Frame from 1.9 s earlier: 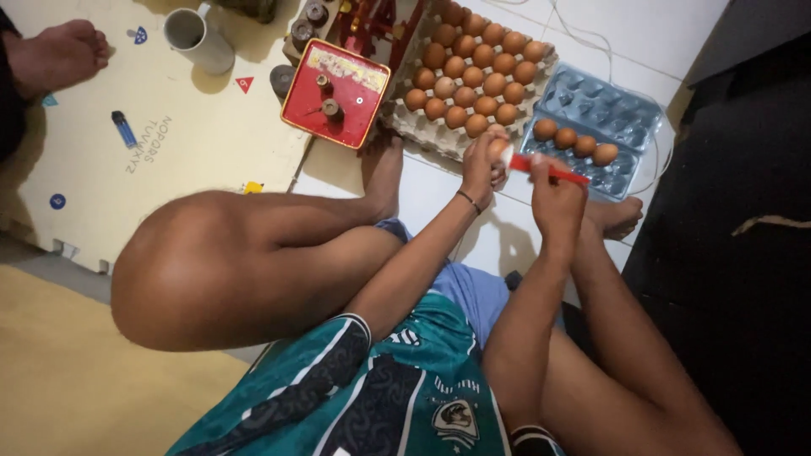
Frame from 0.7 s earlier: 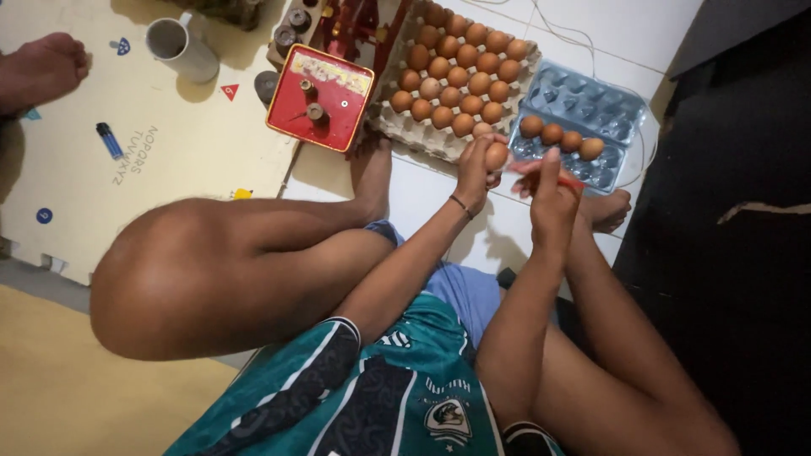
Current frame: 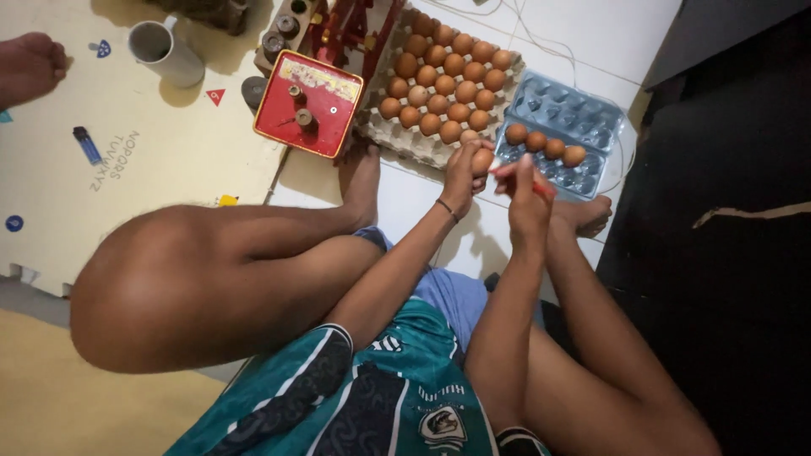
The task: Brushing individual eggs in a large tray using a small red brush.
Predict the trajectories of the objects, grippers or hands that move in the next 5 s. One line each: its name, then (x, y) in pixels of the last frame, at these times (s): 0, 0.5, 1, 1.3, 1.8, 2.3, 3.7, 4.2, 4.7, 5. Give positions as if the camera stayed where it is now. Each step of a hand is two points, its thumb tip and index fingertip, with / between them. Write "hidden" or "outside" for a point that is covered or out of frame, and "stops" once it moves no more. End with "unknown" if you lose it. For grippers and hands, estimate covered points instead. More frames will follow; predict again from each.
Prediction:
right hand: (533, 155)/(500, 170) (527, 152)/(497, 160) (504, 164)/(496, 169) (495, 161)/(495, 170) (503, 162)/(501, 168) (520, 153)/(515, 150) (512, 170)/(506, 170) (511, 169)/(508, 174) (508, 171)/(506, 174) (496, 175)/(497, 175)

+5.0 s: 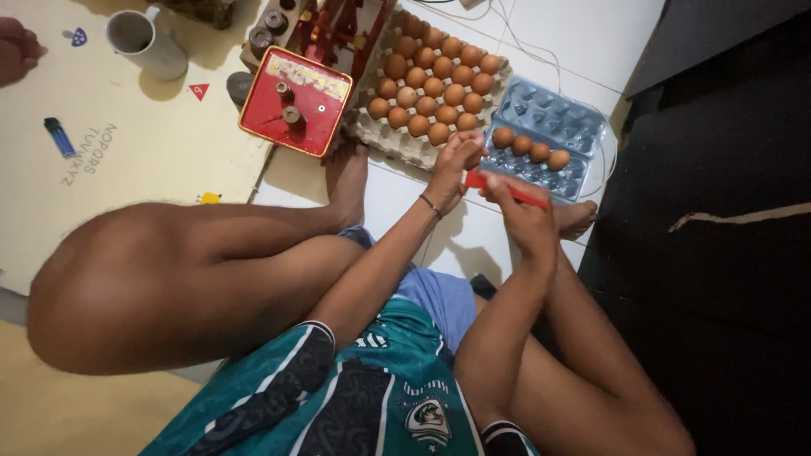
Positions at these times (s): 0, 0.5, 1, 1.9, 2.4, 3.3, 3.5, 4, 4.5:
small red brush with white bristles: (504, 190) (516, 175) (510, 169) (513, 168) (502, 183) (504, 173) (498, 183) (508, 174) (500, 178)
left hand: (477, 137)/(479, 134) (469, 130)/(481, 137) (464, 132)/(479, 138) stops
right hand: (486, 174)/(486, 175) (502, 165)/(500, 161) (500, 161)/(501, 158) (499, 161)/(499, 156) (487, 172)/(490, 159) (494, 164)/(495, 150) (483, 172)/(483, 157) (498, 162)/(494, 149) (487, 167)/(486, 153)

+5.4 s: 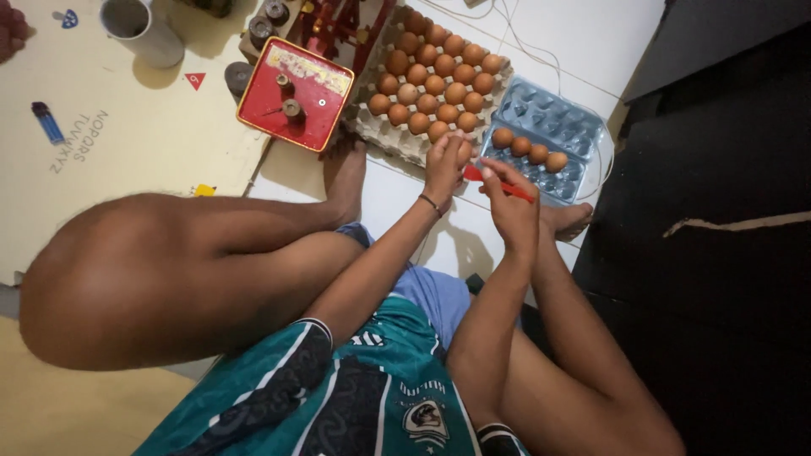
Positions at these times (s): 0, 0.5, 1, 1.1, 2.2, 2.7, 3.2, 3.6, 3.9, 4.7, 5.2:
small red brush with white bristles: (498, 184) (507, 169) (506, 180) (512, 171) (502, 168) (494, 178) (512, 165) (506, 165) (495, 183) (498, 173) (510, 174)
right hand: (485, 169)/(484, 156) (497, 163)/(498, 150) (497, 169)/(501, 158) (503, 163)/(506, 154) (498, 159)/(493, 155) (483, 164)/(478, 168) (510, 152)/(501, 150) (504, 154)/(495, 153) (488, 166)/(480, 170) (493, 162)/(484, 164) (503, 159)/(492, 160)

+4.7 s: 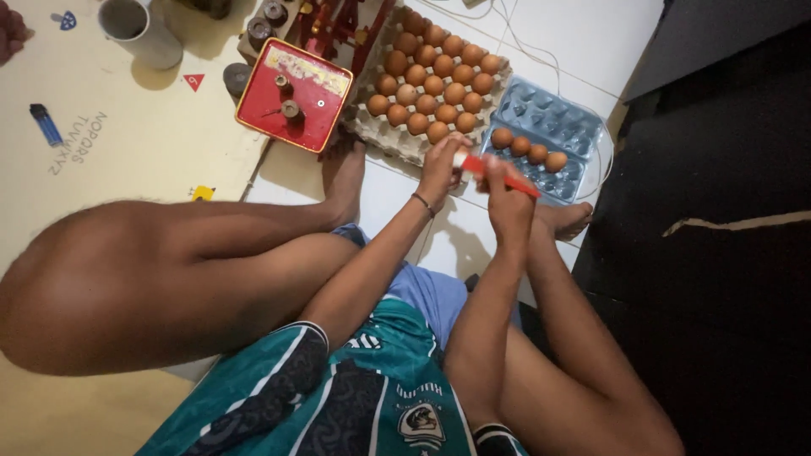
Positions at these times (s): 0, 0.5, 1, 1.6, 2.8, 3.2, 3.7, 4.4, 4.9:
right hand: (491, 164)/(481, 166) (500, 161)/(489, 162) (485, 165)/(477, 165) (491, 167)/(488, 158) (477, 183)/(479, 168) (487, 173)/(488, 161) (478, 182)/(477, 168) (484, 178)/(483, 166) (480, 183)/(480, 170)

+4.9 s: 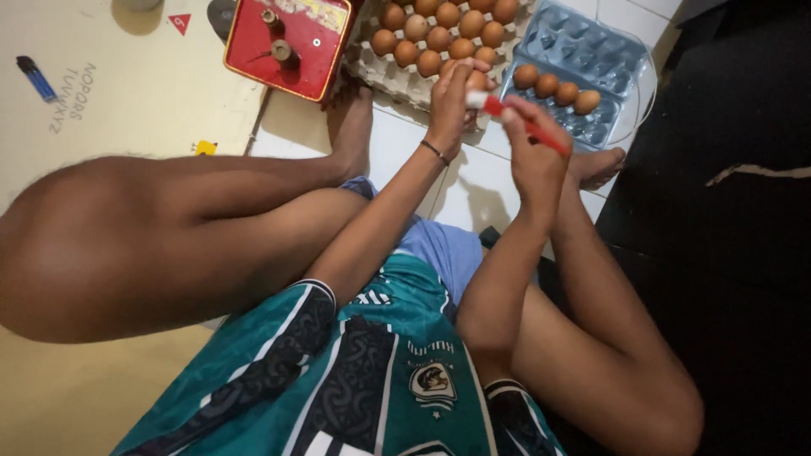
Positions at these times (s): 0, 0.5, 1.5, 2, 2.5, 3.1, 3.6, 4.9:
small red brush with white bristles: (518, 122) (518, 134) (540, 122) (520, 132) (530, 127) (532, 127) (520, 128) (532, 108)
right hand: (501, 124)/(502, 108) (503, 129)/(499, 114) (522, 119)/(520, 107) (507, 125)/(500, 114) (516, 123)/(510, 113) (519, 122)/(516, 110) (512, 125)/(507, 111) (539, 103)/(527, 94)

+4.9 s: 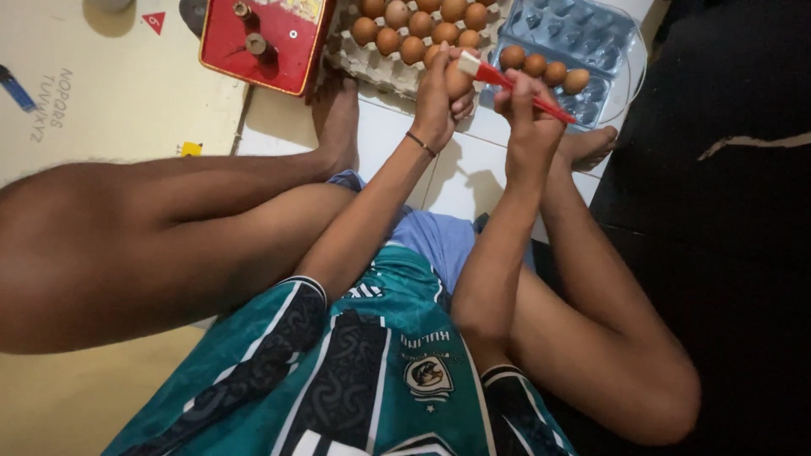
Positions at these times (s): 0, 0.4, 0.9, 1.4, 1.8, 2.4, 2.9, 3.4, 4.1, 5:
small red brush with white bristles: (516, 89) (510, 104) (512, 99) (524, 100) (505, 108) (506, 103) (507, 108) (505, 108) (513, 102) (507, 105)
left hand: (441, 46)/(470, 54) (440, 46)/(473, 53) (442, 46)/(473, 55) (444, 50)/(476, 60) (439, 50)/(472, 58) (441, 52)/(471, 58) (439, 55)/(465, 58) (442, 46)/(473, 63) (446, 55)/(477, 69) (443, 47)/(471, 62)
right hand: (522, 83)/(509, 74) (511, 88)/(500, 95) (508, 85)/(504, 88) (518, 83)/(518, 75) (501, 91)/(505, 78) (501, 86)/(508, 72) (500, 92)/(502, 77) (497, 90)/(504, 71) (510, 86)/(517, 68) (502, 87)/(511, 68)

